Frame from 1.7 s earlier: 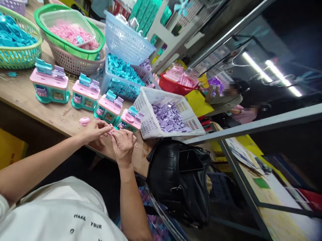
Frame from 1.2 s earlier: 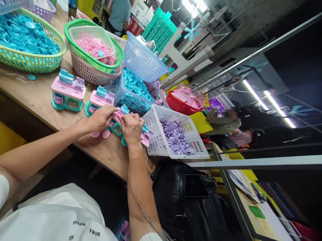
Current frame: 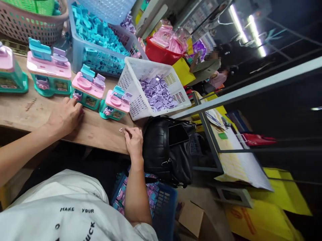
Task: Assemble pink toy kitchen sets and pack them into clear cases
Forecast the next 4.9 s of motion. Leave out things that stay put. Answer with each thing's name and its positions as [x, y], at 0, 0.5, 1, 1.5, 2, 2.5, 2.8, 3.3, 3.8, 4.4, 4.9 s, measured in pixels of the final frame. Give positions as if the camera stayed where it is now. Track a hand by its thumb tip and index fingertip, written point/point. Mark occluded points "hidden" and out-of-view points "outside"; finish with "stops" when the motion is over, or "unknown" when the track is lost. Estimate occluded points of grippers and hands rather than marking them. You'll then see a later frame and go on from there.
pink round toy sink basin: [87, 121] [95, 125] [98, 126] [98, 128] [99, 126] [101, 128] [101, 128] [82, 117] [41, 76] [39, 72] [41, 67]
pink round toy sink basin: [62, 117] [62, 117] [62, 117] [62, 117] [62, 117] [62, 117] [62, 117] [62, 117] [62, 117] [62, 117] [65, 109]
pink round toy sink basin: [62, 114] [62, 114] [62, 114] [62, 114] [62, 114] [62, 114] [62, 114] [62, 114] [62, 114] [62, 114] [66, 108]
tiny pink toy faucet: [121, 130] [118, 130] [108, 128] [107, 127] [105, 126] [105, 126] [104, 126] hidden hidden hidden hidden
left hand: [84, 111]/[81, 115] [104, 123]/[101, 122] [106, 125]/[103, 125] [105, 125]/[100, 126] [104, 127]/[100, 126] [104, 127]/[100, 129] [102, 129]/[100, 132] [86, 115]/[85, 120] [23, 73]/[36, 68] [31, 84]/[42, 75] [71, 111]/[67, 109]
right hand: [126, 131]/[124, 130] [120, 129]/[119, 132] [107, 129]/[105, 124] [107, 124]/[107, 127] [107, 124]/[107, 125] [107, 125]/[111, 127] [106, 124]/[108, 127] [82, 124]/[79, 121] [40, 73]/[42, 75] [50, 84]/[38, 78] [126, 130]/[124, 130]

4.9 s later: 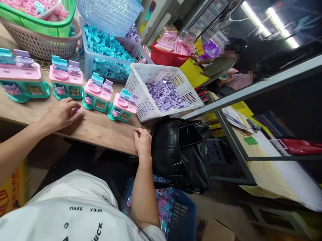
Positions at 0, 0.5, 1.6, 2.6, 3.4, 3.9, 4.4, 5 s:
pink round toy sink basin: [78, 112] [76, 108] [106, 127] [107, 130] [56, 119] [21, 87] [13, 88] [2, 79]
pink round toy sink basin: [79, 110] [77, 107] [71, 114] stops
tiny pink toy faucet: [135, 131] [135, 131] [110, 128] [108, 128] hidden hidden hidden hidden
left hand: [84, 112]/[80, 111] [83, 111]/[81, 106] [108, 128]/[110, 129] [106, 129]/[110, 130] [59, 118]/[68, 118] [3, 76]/[12, 72] [5, 78]/[17, 76] outside/[3, 70]
right hand: [134, 132]/[132, 131] [133, 131]/[135, 133] [110, 128]/[109, 129] [109, 130]/[108, 132] [59, 124]/[55, 121] [10, 86]/[15, 89] [15, 87]/[23, 93] [8, 88]/[7, 90]

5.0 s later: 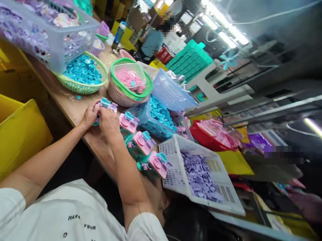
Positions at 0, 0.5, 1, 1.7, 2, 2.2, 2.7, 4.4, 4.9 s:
left hand: [99, 104]/[102, 100] [115, 149]/[122, 145] [114, 140]/[122, 132] [145, 121]/[146, 121] [119, 87]/[120, 89] [102, 75]/[101, 76] [160, 108]/[161, 108] [83, 78]/[81, 76] [81, 67]/[80, 70]
right hand: [100, 113]/[97, 113] [117, 148]/[113, 144] [117, 137]/[114, 134] [153, 114]/[148, 115] [130, 96]/[125, 98] [138, 85]/[133, 86] [162, 111]/[161, 109] [85, 84]/[84, 84] [87, 70]/[86, 70]

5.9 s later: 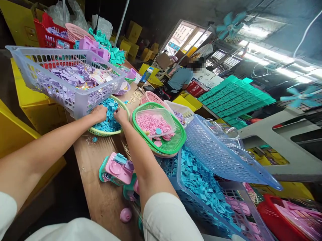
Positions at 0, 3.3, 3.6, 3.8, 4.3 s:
left hand: [104, 117]/[106, 116] [108, 112]/[108, 113] [106, 118]/[109, 113] [105, 116]/[106, 114] [121, 114]/[121, 117]
right hand: [114, 115]/[113, 115] [107, 120]/[107, 119] [109, 117]/[110, 119] [109, 115]/[109, 116] [129, 119]/[129, 132]

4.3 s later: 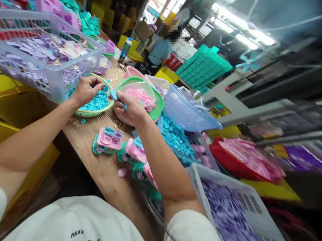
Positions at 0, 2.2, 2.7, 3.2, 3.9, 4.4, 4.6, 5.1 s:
small blue toy knob: hidden hidden hidden hidden hidden hidden [161, 210] outside
handful of small blue toy parts: [115, 96] hidden [143, 205] stops
left hand: [103, 88]/[103, 92] [102, 100]/[99, 98] unknown

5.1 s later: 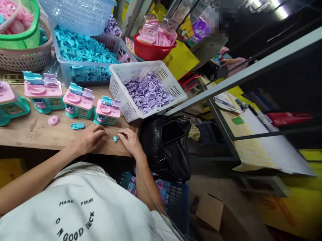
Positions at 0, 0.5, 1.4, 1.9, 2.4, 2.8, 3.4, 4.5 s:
small blue toy knob: [115, 139] [119, 121] [114, 111] [116, 113] hidden hidden hidden hidden
blue round toy disc: [80, 125] hidden hidden [85, 134] [116, 113] [117, 110] [117, 112] hidden
left hand: [102, 136]/[106, 136] [110, 118]/[113, 118] [102, 117]/[108, 117] [87, 136]/[88, 127] [121, 113]/[112, 115] [116, 109]/[119, 109] [115, 109]/[115, 112] [113, 115]/[114, 116]
right hand: [117, 136]/[115, 135] [121, 121]/[116, 120] [117, 111]/[112, 110] [89, 136]/[90, 134] [117, 116]/[116, 110] [119, 113]/[116, 108] [120, 113]/[116, 110] [121, 116]/[115, 111]

